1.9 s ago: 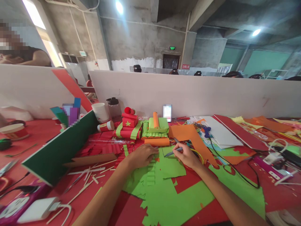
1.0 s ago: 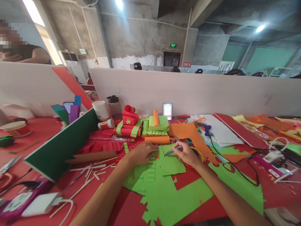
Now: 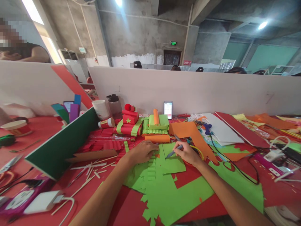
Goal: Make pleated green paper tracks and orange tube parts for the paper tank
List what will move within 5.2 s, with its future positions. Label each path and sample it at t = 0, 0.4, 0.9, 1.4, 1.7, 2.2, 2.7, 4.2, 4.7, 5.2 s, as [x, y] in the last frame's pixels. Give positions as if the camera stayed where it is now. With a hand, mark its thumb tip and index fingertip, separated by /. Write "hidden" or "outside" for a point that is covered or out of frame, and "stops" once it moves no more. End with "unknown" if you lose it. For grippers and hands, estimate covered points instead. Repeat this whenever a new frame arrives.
gray-blue pen: [174, 152] [174, 155] [174, 157] [174, 158] [175, 159] [175, 160] [175, 161] [178, 140] stops
right hand: [175, 151]/[175, 153] [174, 153]/[175, 154] [175, 155]/[175, 156] [175, 155]/[176, 157] [175, 157]/[176, 158] [175, 157]/[176, 159] [175, 158]/[177, 160] [179, 140]/[178, 140] [178, 142]/[176, 142] [177, 143]/[176, 143]

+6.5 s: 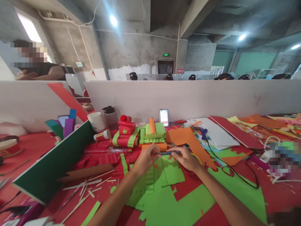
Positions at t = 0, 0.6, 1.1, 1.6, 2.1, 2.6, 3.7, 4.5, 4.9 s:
gray-blue pen: [169, 153] [176, 147] [174, 152] [174, 157] [174, 157] [174, 157] hidden hidden hidden
small green paper sheet: [169, 170] [169, 168] [169, 169] [165, 165] [155, 156] [158, 153] [137, 132] [145, 134] [146, 136]
scissors with red and yellow handles: [183, 156] [183, 156] [183, 156] [183, 156] [184, 155] [185, 148] [166, 152] [163, 154] [164, 153]
left hand: [161, 156]/[159, 154] [159, 164]/[159, 157] [157, 163]/[159, 157] [157, 154]/[158, 145] [150, 146]/[152, 140] [155, 151]/[158, 148] [147, 142]/[144, 132] [152, 146]/[150, 134] [153, 147]/[151, 134]
right hand: [171, 154]/[166, 151] [180, 146]/[175, 143] [177, 156]/[172, 152] [176, 155]/[173, 152] [184, 159]/[184, 152] [184, 151]/[184, 145] [173, 157]/[169, 156] [167, 162]/[163, 157] [168, 158]/[164, 156]

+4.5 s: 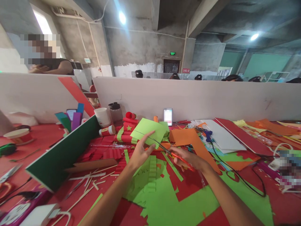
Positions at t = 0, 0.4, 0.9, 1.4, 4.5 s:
small green paper sheet: [150, 132] [151, 134] [151, 134] [151, 134] [157, 137]

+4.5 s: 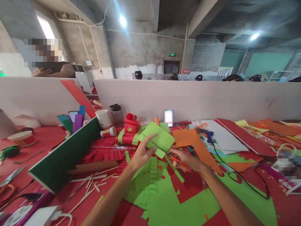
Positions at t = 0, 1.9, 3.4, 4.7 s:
right hand: [170, 163]/[166, 158] [169, 165]/[173, 158] stops

